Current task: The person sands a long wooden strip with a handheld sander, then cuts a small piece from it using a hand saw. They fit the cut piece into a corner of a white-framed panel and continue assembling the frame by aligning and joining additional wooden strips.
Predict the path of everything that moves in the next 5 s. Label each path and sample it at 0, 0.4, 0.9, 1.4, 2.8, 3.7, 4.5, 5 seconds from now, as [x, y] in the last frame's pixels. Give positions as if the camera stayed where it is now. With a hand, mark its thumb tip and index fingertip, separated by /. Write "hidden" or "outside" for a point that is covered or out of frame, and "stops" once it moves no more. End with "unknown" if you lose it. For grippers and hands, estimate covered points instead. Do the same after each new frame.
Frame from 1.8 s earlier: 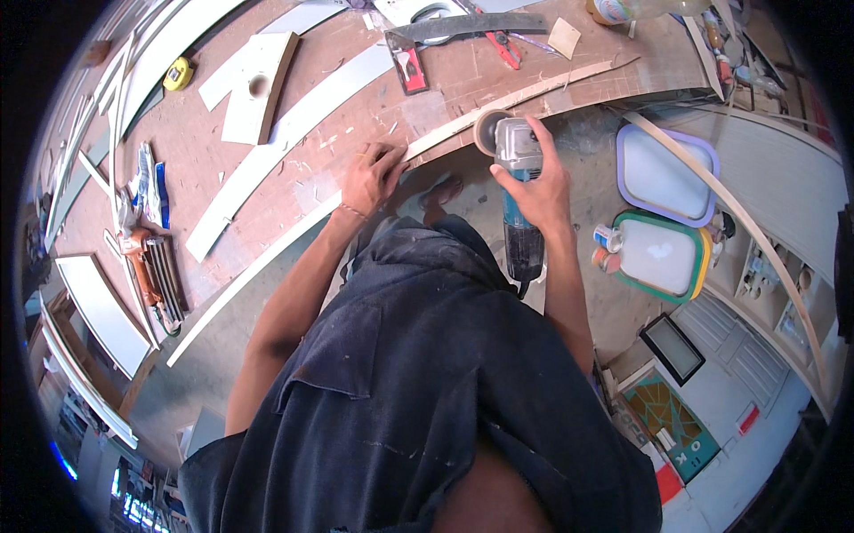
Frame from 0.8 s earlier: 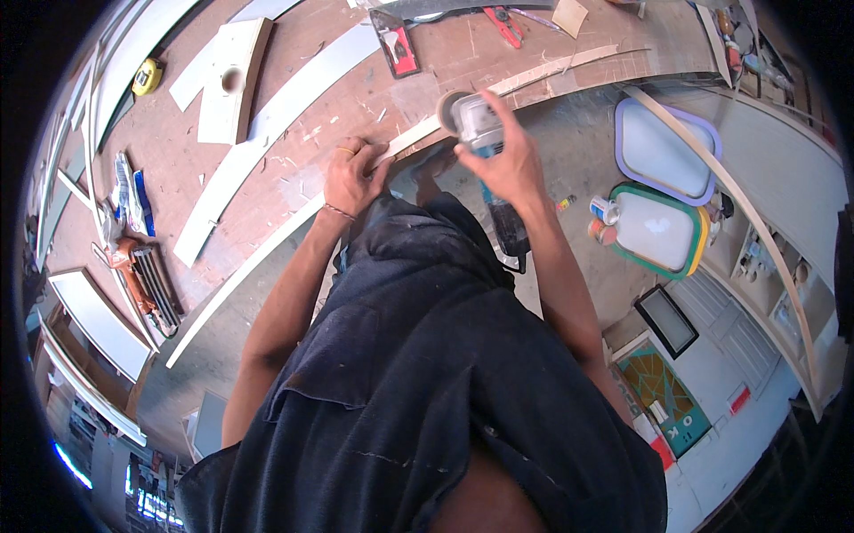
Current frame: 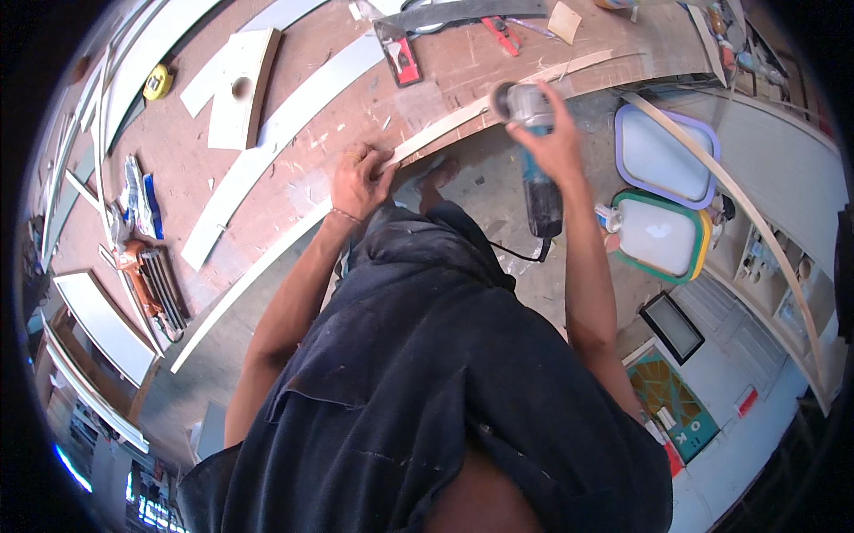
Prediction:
teal and grey handheld sander: [536, 165] [550, 152] [546, 151] [546, 152] [527, 162] [643, 155] [657, 149] [653, 158]
long thin wooden strip: [363, 180] [383, 163] [383, 162] [384, 161] [332, 202] [357, 171] [395, 140] [392, 138]
left hand: [393, 169]/[388, 155] [390, 166]/[386, 154] [389, 168]/[383, 158] [388, 166]/[380, 157] [401, 166]/[392, 150] [441, 128]/[426, 113] [481, 95]/[470, 84] [479, 96]/[463, 83]
right hand: [510, 131]/[536, 85] [532, 113]/[560, 77] [526, 113]/[558, 77] [526, 112]/[560, 78] [502, 134]/[518, 86] [662, 130]/[679, 127] [654, 135]/[676, 107] [653, 139]/[676, 115]

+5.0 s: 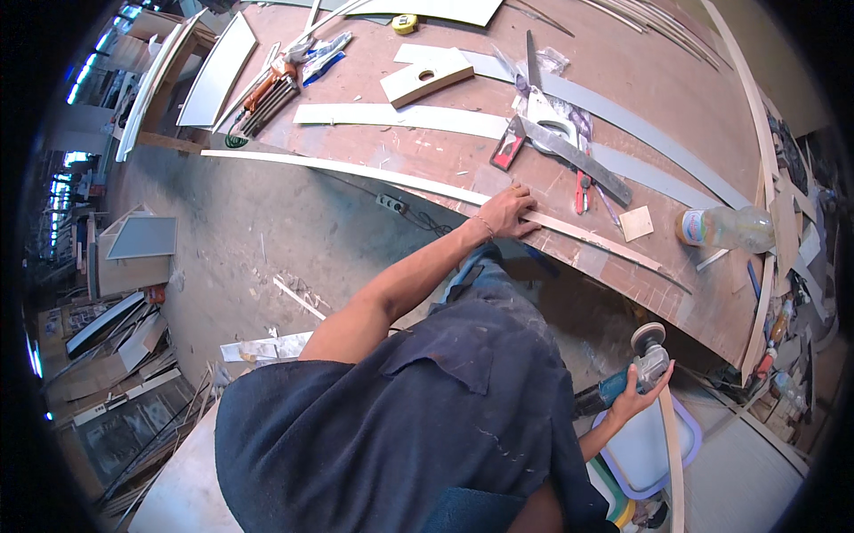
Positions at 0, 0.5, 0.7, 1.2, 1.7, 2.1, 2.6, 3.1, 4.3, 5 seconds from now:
teal and grey handheld sander: [622, 382] [617, 386] [614, 385] [611, 389] [609, 385] [607, 372] [592, 314] [578, 288] [582, 279] [626, 317]
long thin wooden strip: [460, 195] [460, 195] [459, 193] [463, 195] [464, 196] [460, 196] [473, 204] [484, 210] [491, 213] [492, 213]
left hand: [535, 226]/[533, 209] [531, 222]/[537, 207] [522, 212]/[535, 203] [523, 204]/[537, 194] [536, 229]/[542, 215] [535, 230]/[538, 218] [532, 216]/[526, 210] stops
right hand: [634, 366]/[672, 360] [630, 369]/[665, 364] [627, 370]/[664, 365] [623, 374]/[661, 371] [622, 370]/[658, 365] [618, 354]/[657, 348] [590, 287]/[631, 264] [569, 266]/[608, 239] [576, 265]/[617, 244] [630, 282]/[663, 272]

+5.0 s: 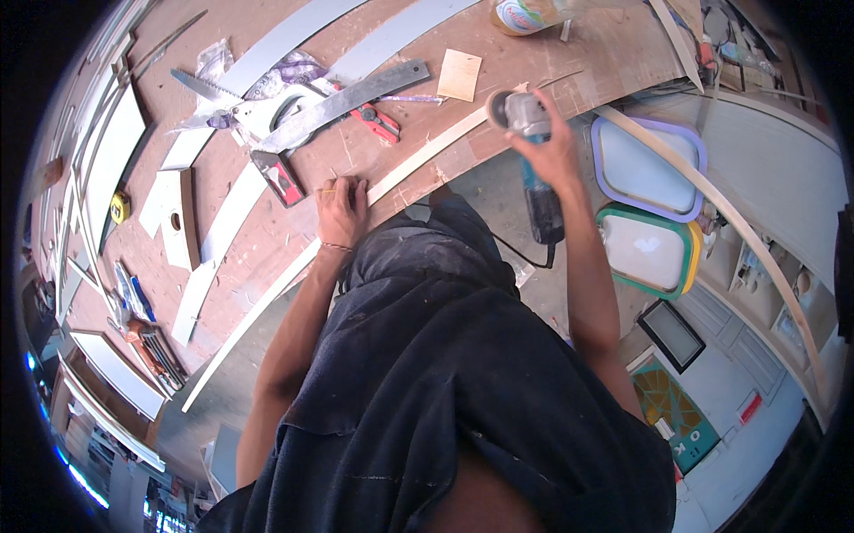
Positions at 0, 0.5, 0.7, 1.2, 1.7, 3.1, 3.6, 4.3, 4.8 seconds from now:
teal and grey handheld sander: [536, 171] [523, 168] [561, 151] [539, 155] [629, 180] [678, 140] [684, 143] [685, 139] [656, 148]
long thin wooden strip: [340, 224] [340, 226] [341, 223] [340, 224] [363, 212] [388, 203] [434, 168] [388, 170] [360, 198]
left hand: [363, 184]/[357, 184] [358, 188]/[353, 188] [358, 188]/[352, 188] [354, 190]/[348, 192] [406, 162]/[400, 148] [434, 145]/[419, 138] [555, 97]/[530, 105] [569, 94]/[566, 74] [287, 258]/[256, 250]
right hand: [508, 136]/[531, 89] [496, 151]/[513, 95] [537, 120]/[560, 78] [513, 141]/[531, 88] [642, 142]/[672, 132] [695, 116]/[708, 108] [703, 121]/[714, 114] [705, 120]/[715, 112] [678, 122]/[694, 112]

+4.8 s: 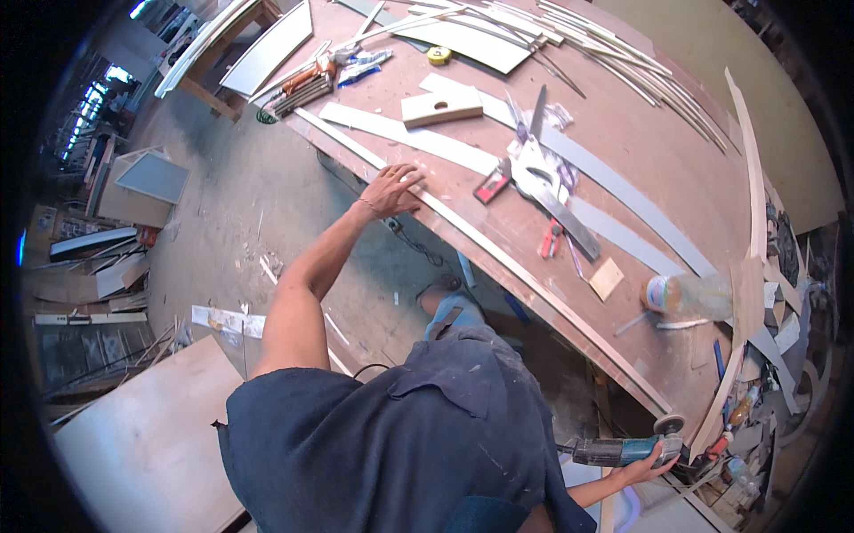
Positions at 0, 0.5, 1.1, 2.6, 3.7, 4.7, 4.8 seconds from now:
teal and grey handheld sander: [630, 450] [545, 412] [394, 326] [280, 138] [288, 144] [306, 165] [306, 163]
long thin wooden strip: [494, 251] [441, 214] [421, 199] [421, 207] [421, 208] [417, 213] [424, 216]
left hand: [421, 206]/[426, 178] [433, 222]/[442, 200] [289, 156]/[289, 150] [355, 177]/[378, 190] [354, 182]/[376, 188] [379, 190]/[393, 201] [383, 196]/[394, 206]
right hand: [663, 442]/[678, 451] [582, 397]/[612, 410] [410, 301]/[454, 298] [274, 142]/[304, 124] [283, 145]/[313, 131] [309, 152]/[338, 146] [308, 152]/[336, 146]

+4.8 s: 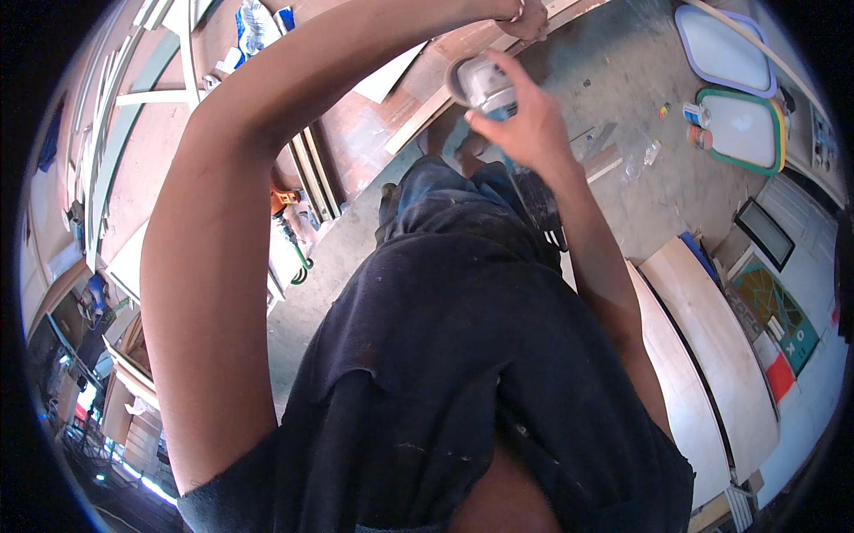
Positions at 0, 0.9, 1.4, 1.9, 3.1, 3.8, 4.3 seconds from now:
teal and grey handheld sander: [502, 120] [419, 173] [537, 117] [588, 69] [553, 14] [616, 1] [669, 3]
long thin wooden strip: [555, 8] [573, 2] outside outside outside outside outside
left hand: [528, 40]/[530, 36] [539, 38]/[534, 36] [468, 31]/[462, 14] [434, 98]/[437, 77] [416, 111]/[420, 89] [411, 130]/[411, 105] [406, 137]/[397, 99]
right hand: [470, 120]/[485, 59] [422, 184]/[399, 121] [504, 88]/[518, 28] [554, 30]/outside [554, 28]/outside [615, 10]/outside outside

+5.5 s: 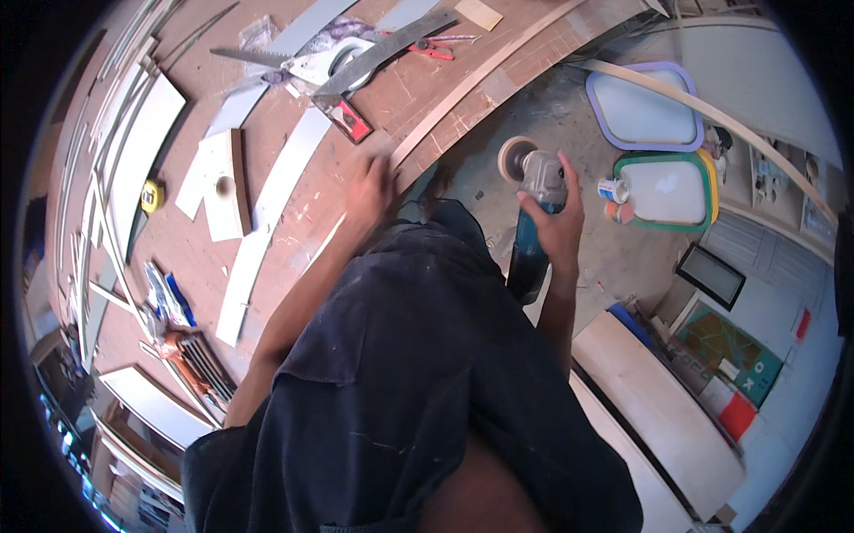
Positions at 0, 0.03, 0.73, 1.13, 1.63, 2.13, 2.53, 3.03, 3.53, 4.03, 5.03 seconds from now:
teal and grey handheld sander: [534, 220] [531, 224] [373, 211] [507, 142] [427, 148] [520, 112] [528, 87] [505, 79] [601, 60] [616, 66] [587, 58]
long thin wooden strip: [406, 147] [405, 154] [387, 164] [393, 162] [396, 156] [406, 147] [413, 141] [409, 146] [427, 131] [467, 88] [464, 100]
left hand: [395, 171]/[387, 154] [384, 187]/[375, 170] [311, 195]/[284, 183] [322, 196]/[291, 182] [311, 202]/[276, 191] unknown
right hand: [524, 189]/[563, 150] [518, 194]/[556, 153] [378, 227]/[362, 170] [472, 111]/[489, 66] [430, 166]/[416, 109] [489, 92]/[498, 49] [506, 85]/[508, 42] [510, 93]/[492, 47] [584, 33]/[598, 14] [597, 50]/[599, 17] [572, 60]/[557, 18]

